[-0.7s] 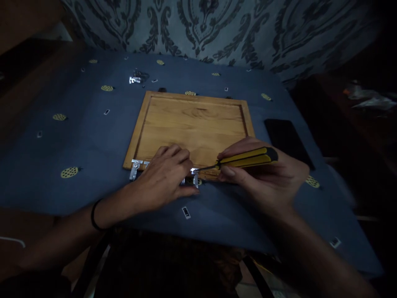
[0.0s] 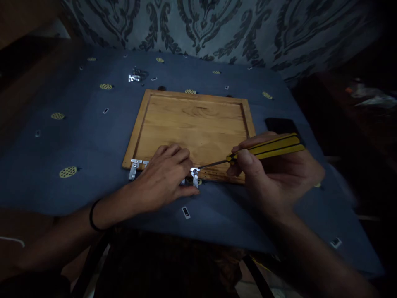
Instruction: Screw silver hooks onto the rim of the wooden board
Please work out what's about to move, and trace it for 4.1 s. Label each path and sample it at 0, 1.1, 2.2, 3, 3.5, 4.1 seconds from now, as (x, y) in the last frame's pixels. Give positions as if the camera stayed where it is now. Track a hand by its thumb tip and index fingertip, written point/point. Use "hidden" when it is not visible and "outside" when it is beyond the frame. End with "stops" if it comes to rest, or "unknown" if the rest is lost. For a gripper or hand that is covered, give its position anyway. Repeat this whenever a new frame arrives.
yellow and black screwdriver: (256, 152) (228, 136) (222, 139) (242, 143) (242, 144) (236, 150)
right hand: (236, 147)/(239, 156) (198, 143)/(218, 141) (197, 157)/(221, 149) (211, 149)/(237, 153) (213, 153)/(231, 153) (210, 167)/(219, 160)

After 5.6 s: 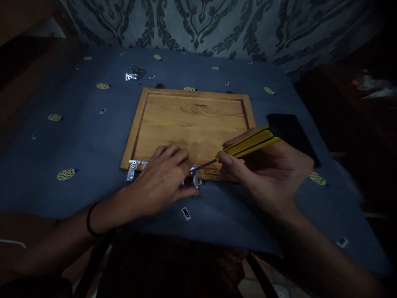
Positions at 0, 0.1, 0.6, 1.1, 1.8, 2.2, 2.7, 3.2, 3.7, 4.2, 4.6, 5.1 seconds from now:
yellow and black screwdriver: (241, 148) (239, 147) (240, 149) (244, 152) (242, 150) (241, 150) (279, 140) (252, 146) (245, 148) (241, 155) (241, 156) (238, 157)
right hand: (210, 157)/(223, 152) (207, 157)/(222, 152) (208, 157)/(225, 158) (210, 154)/(230, 159) (214, 152)/(228, 160) (207, 156)/(226, 163) (241, 140)/(248, 158) (228, 151)/(231, 150) (223, 154)/(226, 152) (207, 166)/(222, 161) (204, 165)/(215, 154) (207, 163)/(212, 165)

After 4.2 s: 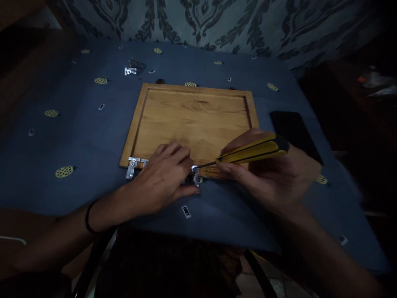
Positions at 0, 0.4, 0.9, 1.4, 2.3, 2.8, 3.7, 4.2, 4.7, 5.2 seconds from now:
yellow and black screwdriver: (245, 154) (246, 154) (241, 156) (284, 153) (247, 149) (242, 150) (224, 137) (255, 136) (244, 140) (234, 148)
left hand: (195, 188)/(189, 171) (197, 191)/(190, 171) (196, 189)/(189, 171) (195, 188)/(189, 170) (196, 189)/(190, 168) (197, 188)/(190, 170) (194, 184)/(196, 165) stops
right hand: (209, 164)/(224, 159) (206, 164)/(218, 152) (209, 162)/(214, 163) (229, 154)/(235, 158) (219, 153)/(219, 154) (208, 157)/(219, 163) (207, 160)/(213, 156) (220, 145)/(231, 145) (221, 150)/(225, 151) (209, 163)/(219, 160)

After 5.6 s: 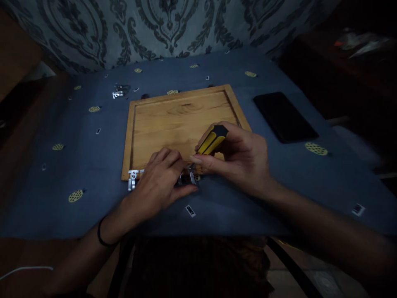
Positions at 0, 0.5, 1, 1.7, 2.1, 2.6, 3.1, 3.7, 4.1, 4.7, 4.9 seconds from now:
yellow and black screwdriver: (208, 145) (218, 137) (214, 140) (209, 147) (210, 141) (221, 136) (214, 140) (205, 146) (209, 145) stops
right hand: (182, 160)/(206, 155) (191, 154)/(207, 150) (188, 154)/(200, 150) (181, 160)/(210, 158) (184, 154)/(213, 157) (194, 152)/(209, 151) (191, 154)/(208, 157) (185, 166)/(191, 155) (194, 163)/(196, 158) (181, 160)/(206, 158) (183, 158)/(196, 153)

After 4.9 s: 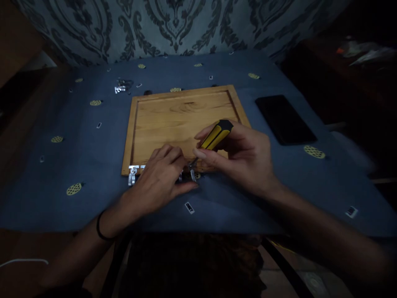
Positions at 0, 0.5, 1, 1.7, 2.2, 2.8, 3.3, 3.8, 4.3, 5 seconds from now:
yellow and black screwdriver: (212, 139) (225, 133) (223, 133) (218, 136) (217, 137) (214, 138) (214, 143) (209, 143) (210, 142) (221, 135)
right hand: (187, 153)/(199, 149) (201, 140)/(207, 140) (201, 140)/(210, 144) (193, 150)/(205, 148) (192, 151)/(201, 151) (194, 154)/(194, 143) (186, 161)/(199, 154) (192, 156)/(197, 155) (184, 159)/(206, 155) (196, 148)/(213, 149)

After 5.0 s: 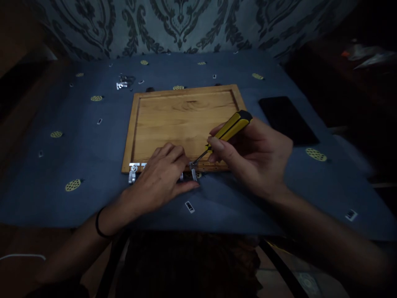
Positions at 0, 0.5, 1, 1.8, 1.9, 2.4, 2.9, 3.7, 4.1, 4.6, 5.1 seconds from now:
yellow and black screwdriver: (226, 133) (220, 140) (219, 140) (219, 140) (220, 140) (221, 138) (220, 140) (227, 136) (225, 134) (226, 134) (229, 137)
right hand: (200, 147)/(216, 147) (193, 154)/(212, 151) (194, 156)/(201, 151) (189, 151)/(216, 157) (189, 151)/(216, 157) (191, 151)/(213, 154) (189, 150)/(211, 153) (196, 144)/(216, 150) stops

